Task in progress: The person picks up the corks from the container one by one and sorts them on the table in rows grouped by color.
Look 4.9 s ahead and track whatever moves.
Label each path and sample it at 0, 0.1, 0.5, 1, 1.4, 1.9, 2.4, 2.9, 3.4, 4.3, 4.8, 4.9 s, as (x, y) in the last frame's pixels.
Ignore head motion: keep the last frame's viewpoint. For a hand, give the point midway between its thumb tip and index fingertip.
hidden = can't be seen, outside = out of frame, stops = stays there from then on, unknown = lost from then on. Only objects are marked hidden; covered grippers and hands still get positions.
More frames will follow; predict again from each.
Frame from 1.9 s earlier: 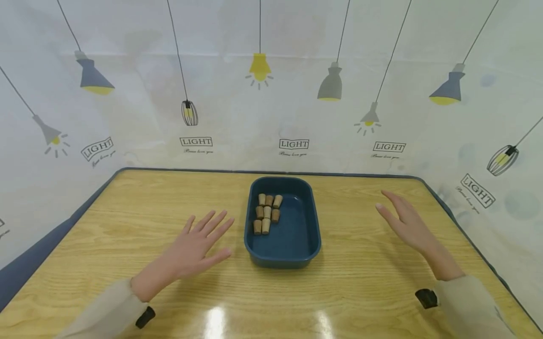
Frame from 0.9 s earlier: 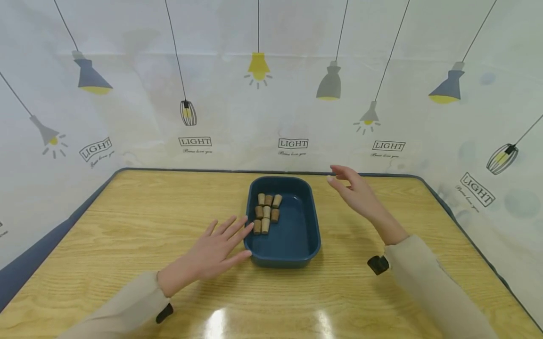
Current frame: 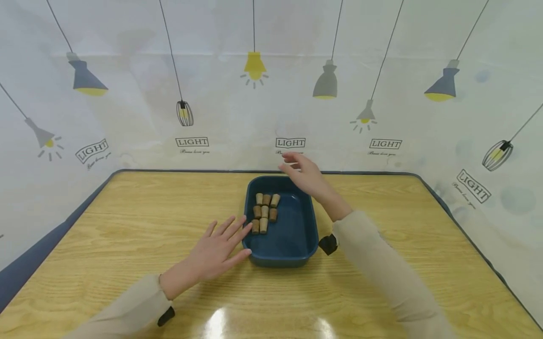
light tan cork: (275, 200) (275, 200) (275, 200) (275, 200) (275, 200) (275, 199) (275, 200) (273, 192) (272, 183) (304, 196) (321, 198) (322, 199)
right hand: (280, 160) (277, 161) (269, 166) (271, 178) (275, 189) (275, 195) (274, 197) (273, 189) (272, 182) (301, 194) (317, 197) (319, 199)

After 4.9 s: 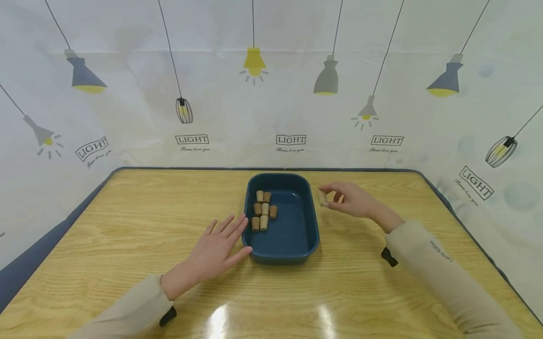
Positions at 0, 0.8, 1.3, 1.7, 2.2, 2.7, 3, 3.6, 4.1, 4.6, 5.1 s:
right hand: (320, 196) (325, 201) (323, 198) (323, 198) (324, 198) (323, 186) (317, 173) (285, 160) (263, 172) (258, 185) (262, 192)

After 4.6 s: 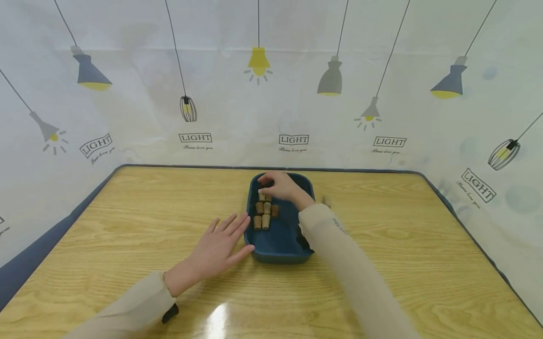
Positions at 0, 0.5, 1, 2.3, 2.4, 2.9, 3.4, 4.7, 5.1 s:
light tan cork: (261, 196) (262, 195) (262, 195) (262, 194) (262, 192) (264, 186) (279, 186) (333, 191) (341, 198)
right hand: (260, 184) (265, 191) (264, 192) (262, 191) (262, 190) (264, 185) (278, 185) (330, 189) (338, 195)

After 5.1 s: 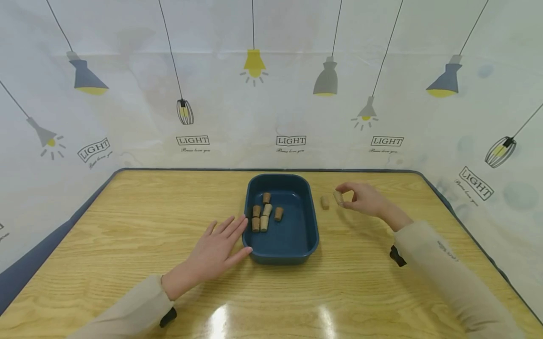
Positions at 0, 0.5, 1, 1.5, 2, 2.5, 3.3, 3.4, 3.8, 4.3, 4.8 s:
right hand: (336, 195) (338, 199) (339, 198) (337, 197) (337, 197) (339, 196) (315, 180) (308, 179) (288, 184) (265, 195) (260, 198)

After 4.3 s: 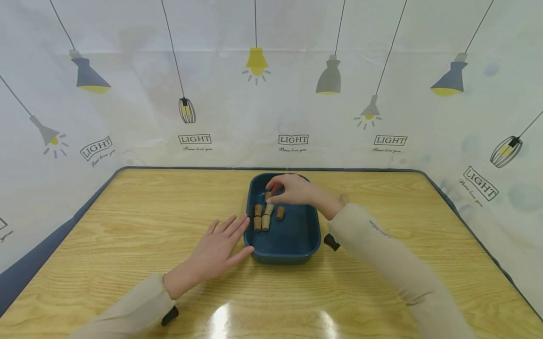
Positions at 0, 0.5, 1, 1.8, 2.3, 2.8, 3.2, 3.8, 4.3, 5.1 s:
light tan cork: (269, 209) (269, 209) (269, 210) (273, 208) (273, 208) (270, 200) (270, 187) (285, 189) (305, 192) (339, 196)
right hand: (267, 194) (262, 198) (266, 201) (271, 204) (271, 203) (269, 196) (269, 185) (282, 187) (301, 192) (333, 193)

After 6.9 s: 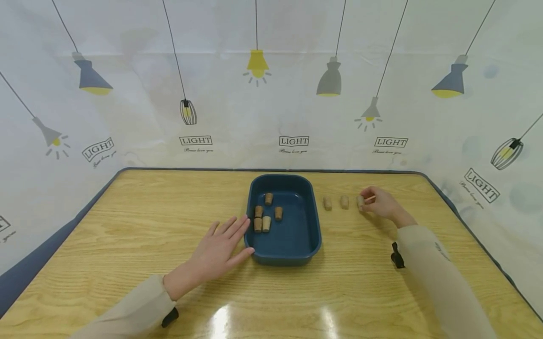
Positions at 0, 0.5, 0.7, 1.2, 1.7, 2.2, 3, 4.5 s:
right hand: (356, 200) (357, 199) (357, 199) (358, 199) (356, 195) (337, 182) (289, 186) (266, 212)

